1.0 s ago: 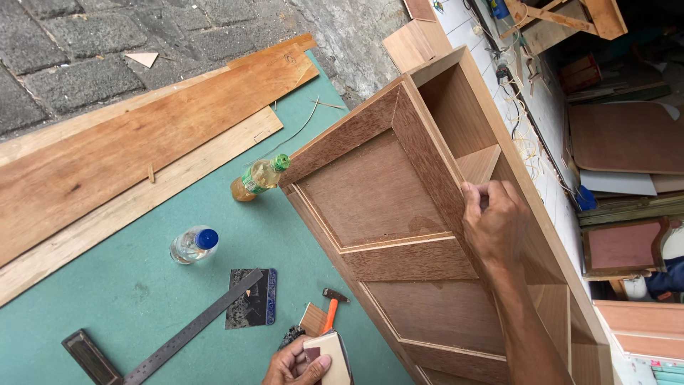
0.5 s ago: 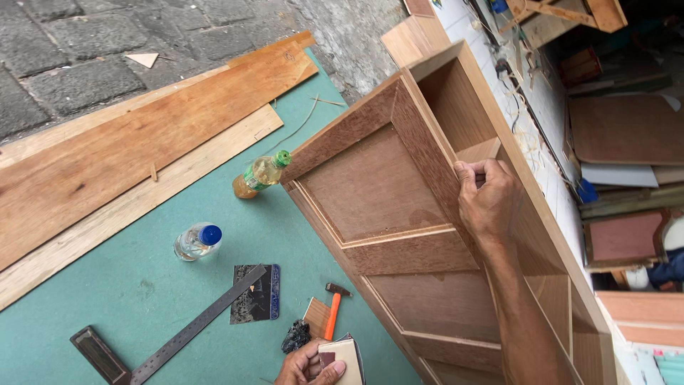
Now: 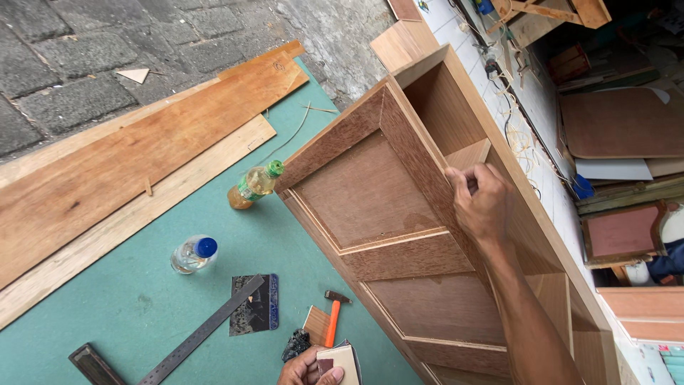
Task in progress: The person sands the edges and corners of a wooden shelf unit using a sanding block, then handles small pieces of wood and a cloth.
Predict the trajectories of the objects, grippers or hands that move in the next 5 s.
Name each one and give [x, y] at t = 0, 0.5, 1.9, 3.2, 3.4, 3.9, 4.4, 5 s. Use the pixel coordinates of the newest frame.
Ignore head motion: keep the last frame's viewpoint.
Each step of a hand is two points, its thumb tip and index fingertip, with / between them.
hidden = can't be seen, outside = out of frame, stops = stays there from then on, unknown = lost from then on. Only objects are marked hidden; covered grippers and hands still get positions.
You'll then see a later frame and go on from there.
sanding block with sandpaper: [338, 367] [331, 360] outside stops
crumpled black cloth: [296, 344] [296, 344] [309, 357] [300, 382] outside [297, 341] [293, 320] [277, 336]
clear plastic bottle with blue cap: [192, 255] [192, 255] [192, 255] [192, 255] [192, 255] [192, 255] [207, 289] [225, 321]
left hand: [342, 369]/[342, 356] [338, 364]/[336, 354] [288, 352]/[281, 323] [284, 341]/[292, 344] [282, 348]/[290, 337] [246, 331]/[241, 317] [220, 303]/[213, 264] [201, 341]/[228, 293]
right hand: [449, 170]/[462, 185] [367, 121]/[413, 82] [319, 353]/[314, 341] [296, 343]/[285, 337] [290, 335]/[286, 337] [289, 323]/[288, 306] [280, 305]/[280, 292] [267, 310]/[262, 301]

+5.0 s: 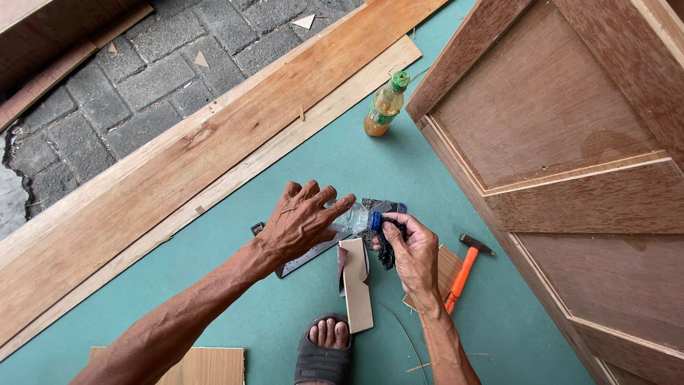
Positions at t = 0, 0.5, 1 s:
crumpled black cloth: [389, 243] [384, 248] [411, 255]
left hand: [330, 232]/[352, 197] [325, 236]/[347, 200] [355, 232]/[358, 193]
right hand: [386, 220]/[384, 212] [380, 224]/[378, 217] [403, 237]/[406, 222]

